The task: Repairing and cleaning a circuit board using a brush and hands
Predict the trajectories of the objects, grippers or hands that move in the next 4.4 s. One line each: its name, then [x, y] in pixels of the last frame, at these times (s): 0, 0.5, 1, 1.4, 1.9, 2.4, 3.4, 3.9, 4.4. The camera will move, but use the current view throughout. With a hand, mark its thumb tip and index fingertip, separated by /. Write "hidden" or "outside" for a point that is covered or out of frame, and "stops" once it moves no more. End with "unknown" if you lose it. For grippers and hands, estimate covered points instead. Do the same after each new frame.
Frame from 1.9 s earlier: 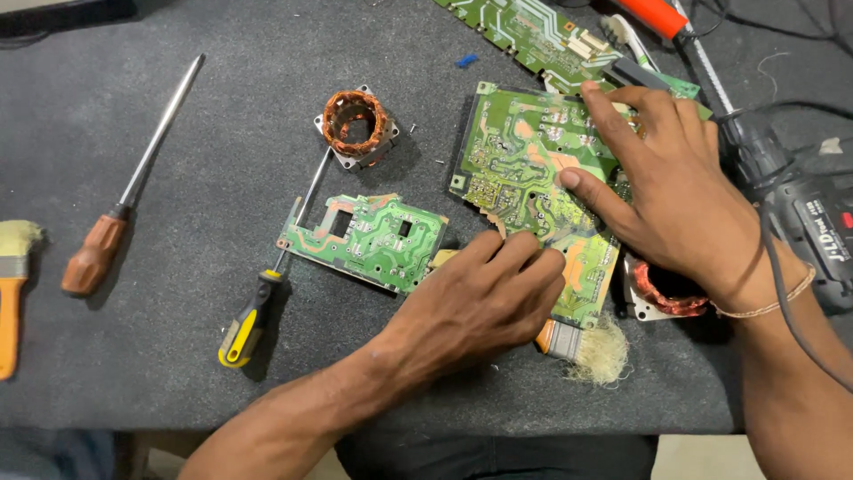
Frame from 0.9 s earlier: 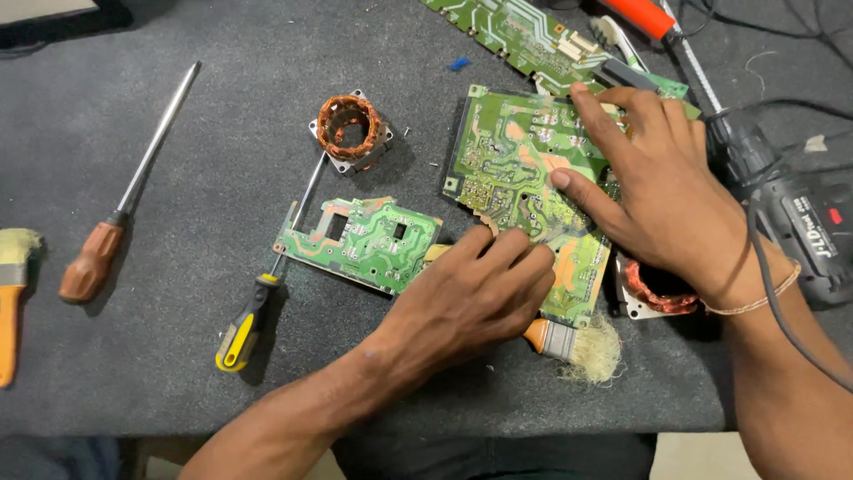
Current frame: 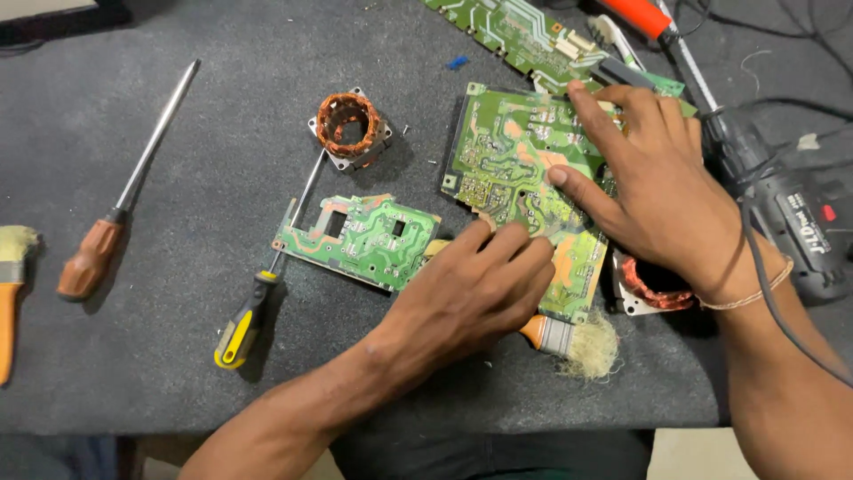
small dark metal scraper blade: hidden hidden hidden hidden hidden hidden [596, 293] [581, 270] [567, 247]
left hand: [542, 268]/[529, 276] [546, 263]/[533, 277] [544, 257]/[532, 273] [509, 224]/[501, 233] [456, 204]/[467, 201] [466, 211]/[478, 211] [531, 258]/[526, 284] [520, 247]/[504, 249] [505, 232]/[496, 225]
right hand: [555, 177]/[570, 91] [555, 176]/[571, 88] [554, 177]/[569, 91] [554, 176]/[569, 89] [554, 179]/[567, 90] [561, 177]/[576, 105] [615, 325]/[610, 275] [624, 301]/[590, 264] [619, 279]/[581, 249]

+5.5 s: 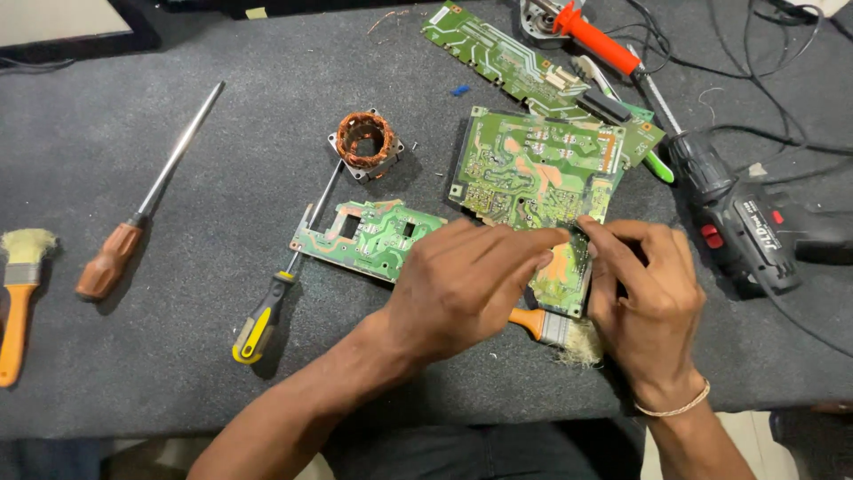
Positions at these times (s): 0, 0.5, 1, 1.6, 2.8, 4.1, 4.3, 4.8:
small dark metal scraper blade: [572, 228] [568, 224] [570, 227] [577, 222] [571, 226] [571, 225] [564, 226] [554, 253]
left hand: [545, 256]/[559, 235] [492, 392]/[639, 301] unknown
right hand: [610, 244]/[584, 219] [591, 253]/[584, 219] [614, 245]/[583, 219] [616, 243]/[591, 219] [613, 240]/[584, 220] [615, 244]/[582, 220] [611, 239]/[578, 220] [609, 280]/[564, 247]

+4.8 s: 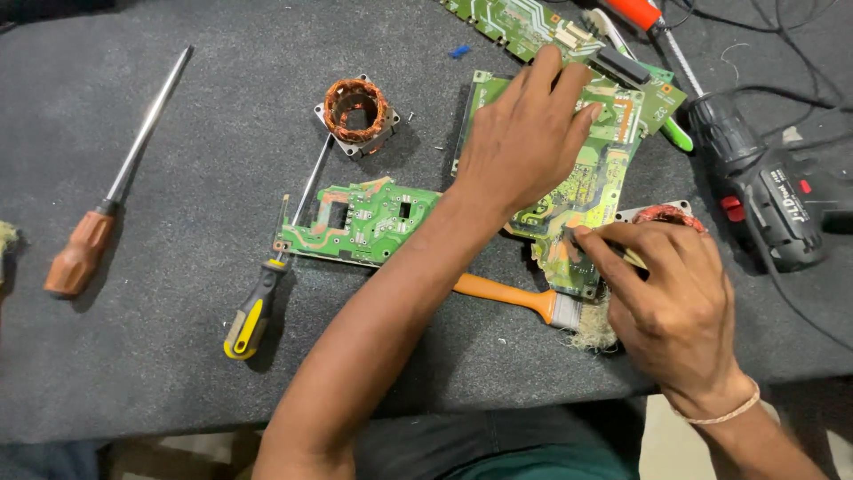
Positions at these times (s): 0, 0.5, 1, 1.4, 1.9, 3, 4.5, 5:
right hand: [627, 262]/[580, 228] [621, 265]/[579, 230] [631, 256]/[580, 227] [630, 269]/[580, 228] [632, 265]/[578, 229] [636, 257]/[579, 223] [615, 250]/[580, 228] [630, 254]/[581, 224]

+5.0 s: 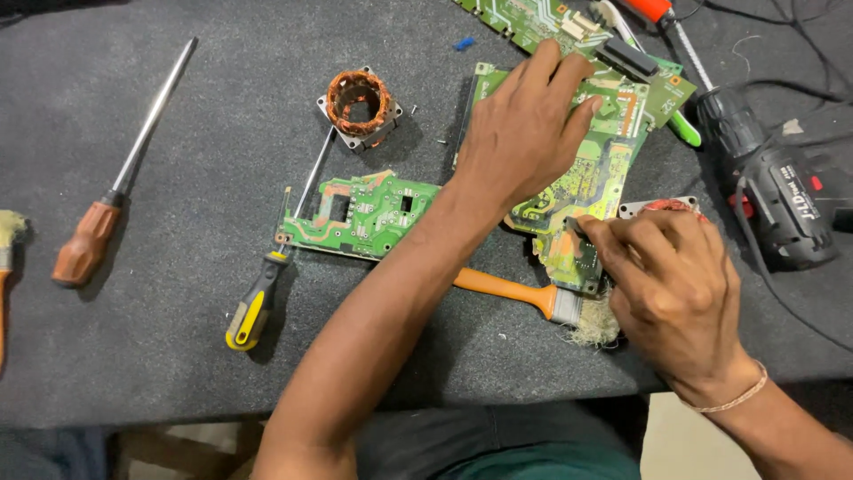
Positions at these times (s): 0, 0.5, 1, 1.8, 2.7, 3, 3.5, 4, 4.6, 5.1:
small dark metal scraper blade: [573, 224] [573, 225] [574, 222] [574, 227] [571, 233] stops
right hand: [635, 249]/[585, 218] [630, 257]/[584, 221] [627, 253]/[588, 218] [630, 257]/[588, 222] [623, 255]/[582, 228] [630, 265]/[581, 235] [627, 265]/[576, 233] [624, 266]/[578, 232] [618, 263]/[575, 231] [614, 262]/[576, 232]

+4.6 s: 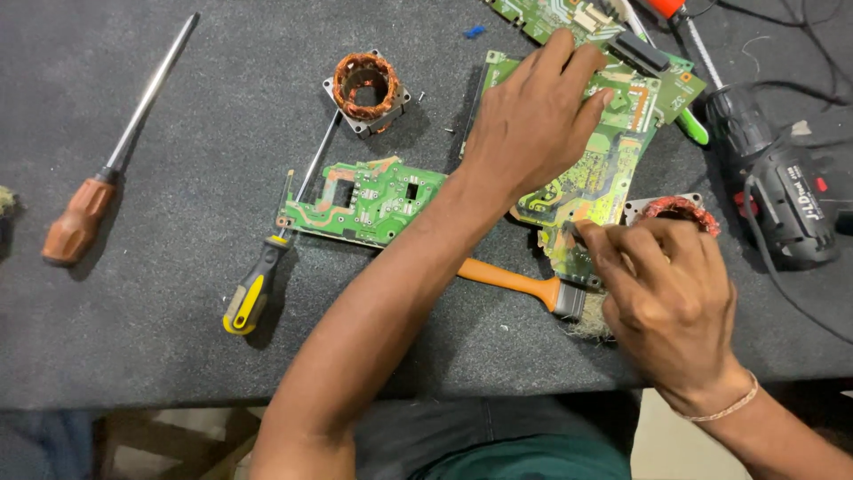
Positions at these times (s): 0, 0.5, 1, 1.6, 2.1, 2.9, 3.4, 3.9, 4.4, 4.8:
small dark metal scraper blade: [572, 231] [572, 230] [575, 231] [579, 238] [577, 237] [576, 236] [593, 223] [597, 103] [612, 163] [623, 207]
large broken green circuit board: [560, 160] [563, 162] [566, 162] [565, 163] [564, 162] [566, 164] [565, 158] [565, 153] [569, 149] [573, 145]
left hand: [608, 93]/[591, 75] [608, 94]/[591, 77] [609, 91]/[595, 77] [609, 90]/[596, 73] [609, 90]/[594, 76] [607, 91]/[594, 76] [608, 88]/[593, 74] [572, 39]/[580, 39] [588, 68]/[589, 69] [596, 72]/[598, 70]
right hand: [624, 258]/[583, 225] [620, 256]/[584, 225] [626, 257]/[587, 225] [628, 256]/[591, 231] [625, 253]/[590, 231] [623, 253]/[587, 227] [669, 253]/[611, 218] [633, 118]/[608, 95] [644, 171]/[614, 145] [666, 219]/[634, 199]

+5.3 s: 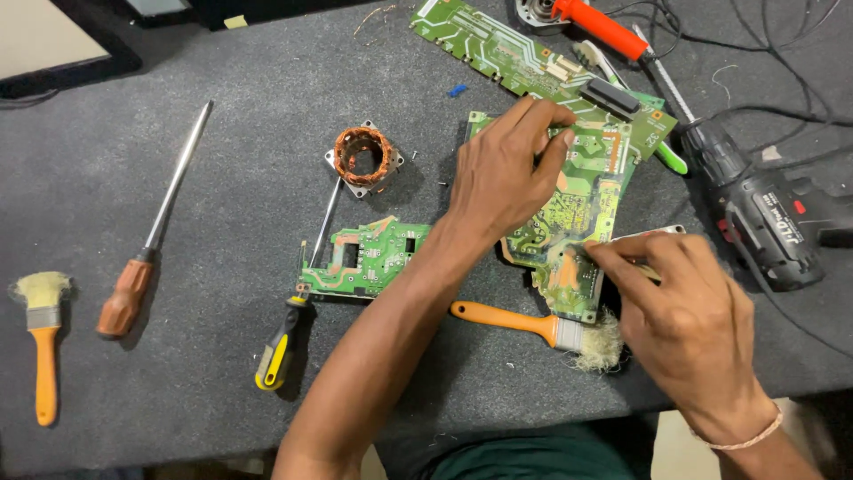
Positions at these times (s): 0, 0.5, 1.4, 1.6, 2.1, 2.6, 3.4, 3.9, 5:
small dark metal scraper blade: [581, 249] [577, 248] [574, 253] [572, 256] [590, 251] [610, 246] [615, 245] [554, 218] hidden
left hand: [566, 132]/[567, 125] [566, 133]/[568, 124] [564, 137]/[569, 127] [564, 136]/[568, 128] [562, 139]/[565, 131] [568, 146]/[567, 131] [639, 284]/[592, 285] [560, 234]/[556, 261] [550, 255]/[554, 248]
right hand: [640, 264]/[585, 241] [638, 258]/[585, 240] [639, 270]/[584, 244] [639, 272]/[582, 246] [669, 267]/[634, 243] [648, 262]/[623, 245] [613, 298]/[627, 235] [640, 194]/[645, 141] [577, 141]/[568, 109]

